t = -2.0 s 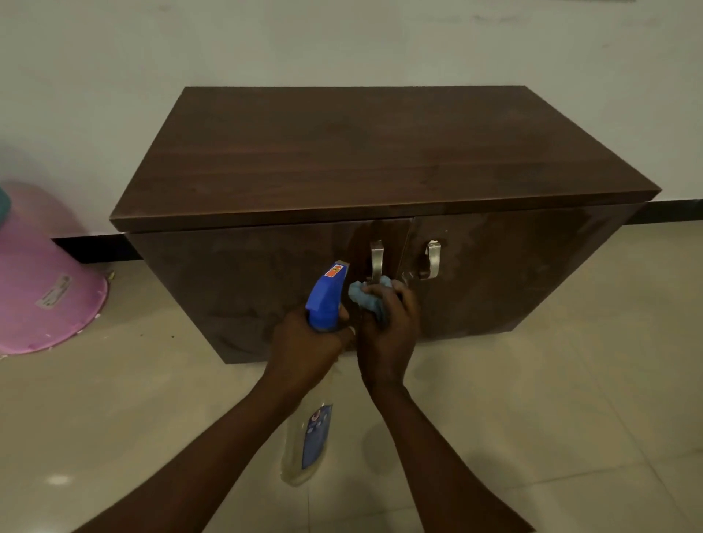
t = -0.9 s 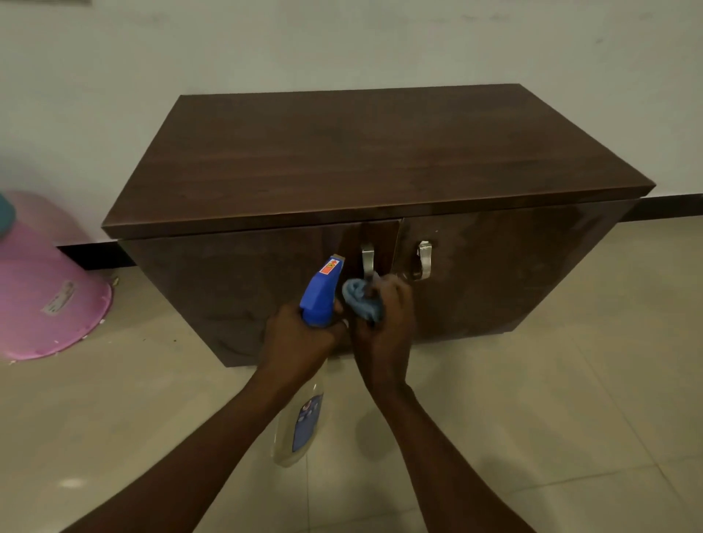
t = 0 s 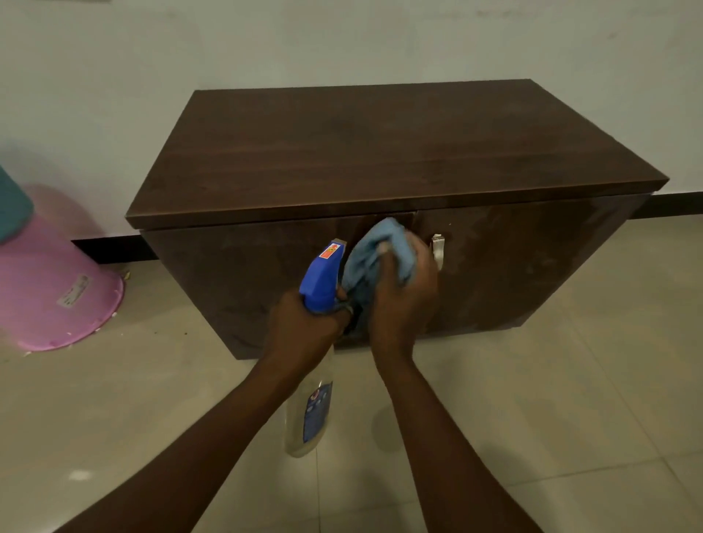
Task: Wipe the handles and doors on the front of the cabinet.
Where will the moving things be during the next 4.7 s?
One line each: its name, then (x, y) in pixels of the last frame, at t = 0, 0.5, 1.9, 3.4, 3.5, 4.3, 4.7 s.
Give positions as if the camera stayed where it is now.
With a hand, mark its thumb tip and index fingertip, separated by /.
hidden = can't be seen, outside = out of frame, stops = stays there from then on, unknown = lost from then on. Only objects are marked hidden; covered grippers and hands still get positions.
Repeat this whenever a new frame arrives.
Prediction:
clear spray bottle with blue nozzle: (314, 360) (319, 358) (328, 369) (371, 358) (372, 355) (361, 355) (361, 356)
light blue cleaning cloth: (377, 258) (375, 263) (417, 273) (467, 261) (450, 268) (435, 254) (437, 256)
left hand: (347, 308)/(341, 303) (353, 303)/(344, 299) (367, 318)/(363, 306) (415, 312)/(406, 301) (417, 308)/(408, 297) (401, 313)/(396, 303) (401, 311)/(397, 301)
right hand: (386, 245)/(406, 231) (362, 258)/(400, 253) (409, 271)/(435, 260) (486, 228)/(487, 234) (468, 235)/(467, 241) (422, 254)/(443, 244) (433, 242)/(446, 239)

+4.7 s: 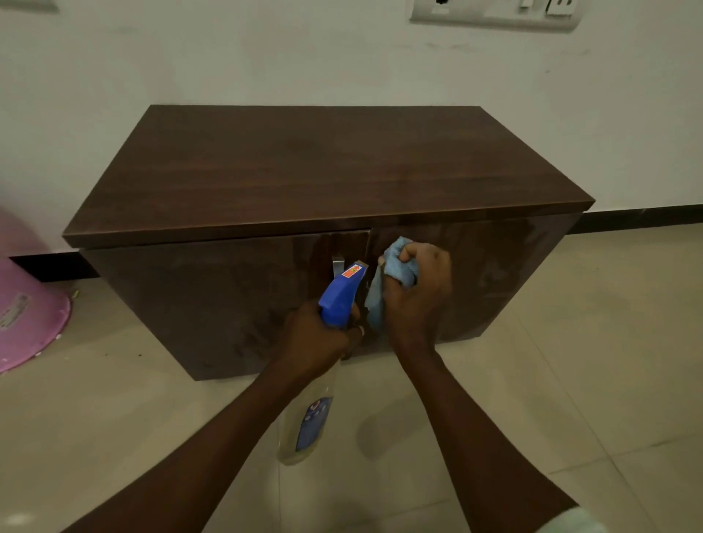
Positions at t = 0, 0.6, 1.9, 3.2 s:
light blue cleaning cloth: (392, 273) (437, 330) (388, 289) (394, 273)
left hand: (359, 327)/(354, 317) (370, 333)/(366, 324) (362, 332)/(356, 324) (358, 329)/(349, 321)
right hand: (388, 259)/(401, 256) (445, 305)/(463, 309) (393, 274)/(402, 279) (390, 253)/(397, 260)

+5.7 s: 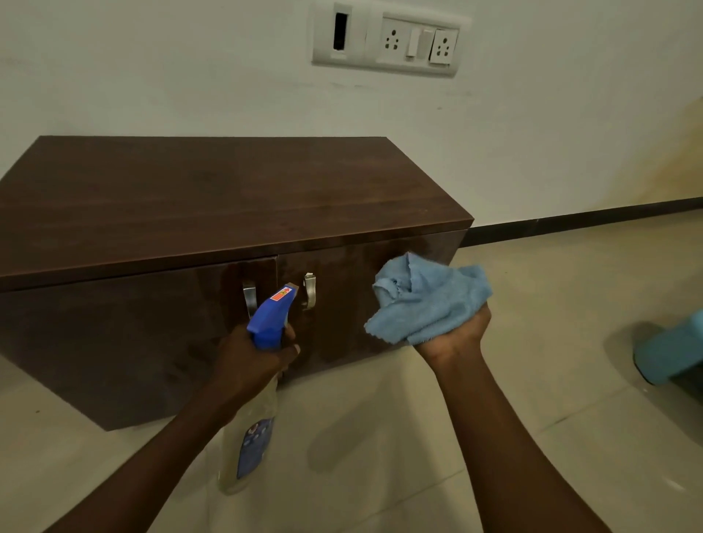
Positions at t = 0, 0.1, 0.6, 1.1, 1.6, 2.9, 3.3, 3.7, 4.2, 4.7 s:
clear spray bottle with blue nozzle: hidden (264, 398) (259, 396) (254, 395) (227, 401) (233, 400) (241, 403) (295, 376) (311, 374) (280, 389)
light blue cleaning cloth: hidden hidden hidden (353, 267) (309, 267) (301, 308) (306, 306) (413, 299) (426, 329) (436, 276)

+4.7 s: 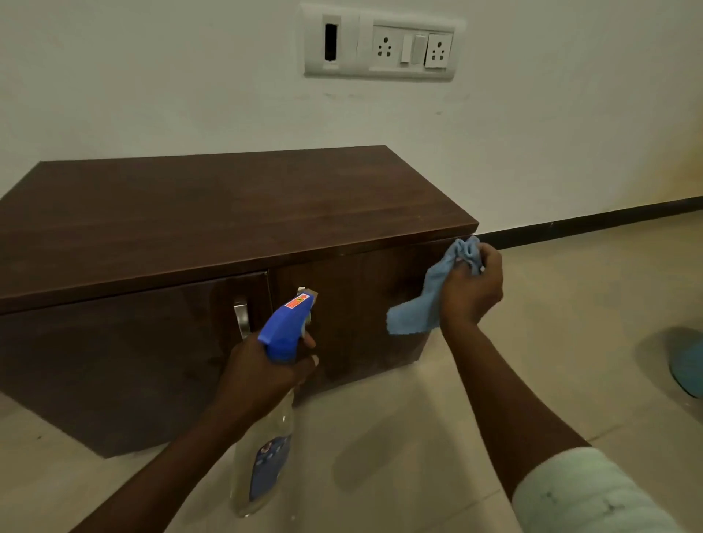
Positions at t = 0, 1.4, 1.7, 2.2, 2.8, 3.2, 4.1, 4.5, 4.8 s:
clear spray bottle with blue nozzle: (270, 413) (259, 455) (257, 447) (308, 423) (248, 455) (206, 498) (200, 502) (228, 491) (265, 471)
light blue cleaning cloth: (439, 286) (361, 339) (364, 339) (423, 337) (439, 295) (393, 329) (293, 394) (432, 375) (401, 344)
left hand: (311, 363)/(308, 343) (296, 404)/(294, 395) (306, 392)/(301, 381) (356, 368)/(350, 358) (294, 402)/(290, 393) (262, 444)/(253, 434) (255, 440)/(245, 427) (278, 431)/(270, 424) (313, 420)/(304, 407)
right hand: (465, 251)/(473, 246) (394, 319)/(400, 303) (389, 323)/(395, 315) (439, 313)/(452, 308) (446, 292)/(458, 283) (399, 314)/(413, 310) (291, 396)/(299, 386) (440, 359)/(455, 361) (410, 336)/(420, 329)

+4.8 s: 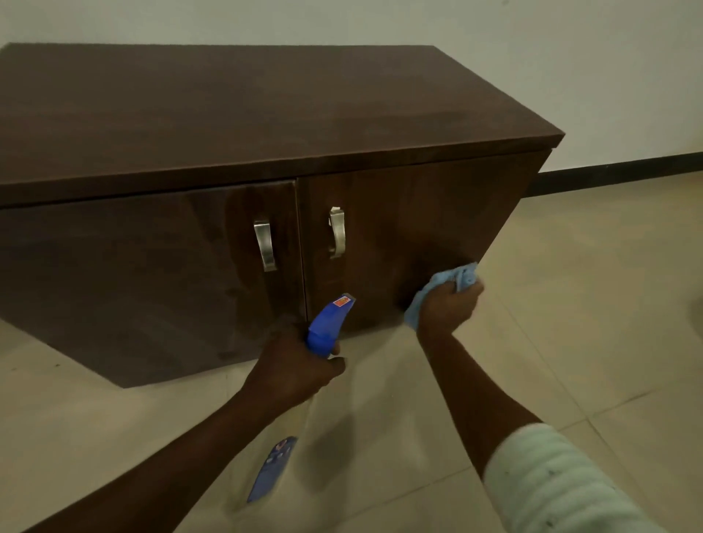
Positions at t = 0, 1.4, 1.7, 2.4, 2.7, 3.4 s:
clear spray bottle with blue nozzle: (292, 411) (187, 460) (158, 462) (24, 423) outside outside
light blue cleaning cloth: (439, 288) (308, 358) (301, 330) (208, 245) (125, 250) outside
left hand: (344, 361)/(333, 348) (241, 392)/(229, 386) (218, 392)/(203, 386) (75, 339)/(38, 351) (30, 358)/outside outside
right hand: (450, 278)/(462, 272) (323, 332)/(329, 334) (318, 289)/(333, 295) (211, 235)/(214, 200) (111, 257)/(80, 220) outside

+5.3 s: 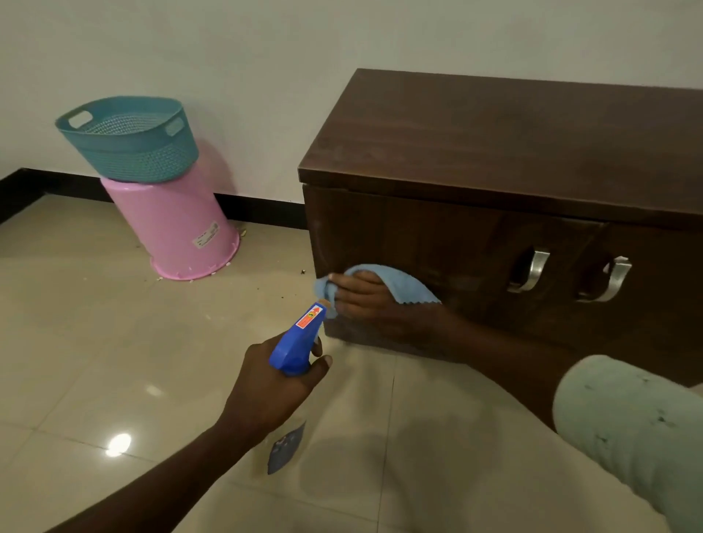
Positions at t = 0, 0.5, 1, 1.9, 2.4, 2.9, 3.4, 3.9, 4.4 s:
clear spray bottle with blue nozzle: (283, 401) (285, 395) (354, 377) (307, 387) (270, 414) (270, 426) (319, 432) (317, 425) (282, 431)
light blue cleaning cloth: hidden (398, 295) (558, 301) (448, 268) (333, 246) (342, 302) (444, 243) (445, 248) (411, 271)
left hand: (327, 358)/(314, 359) (326, 352)/(315, 351) (399, 340)/(385, 332) (346, 343)/(335, 341) (315, 369)/(303, 365) (316, 381)/(305, 379) (374, 403)/(359, 391) (373, 380)/(354, 373) (335, 369)/(318, 374)

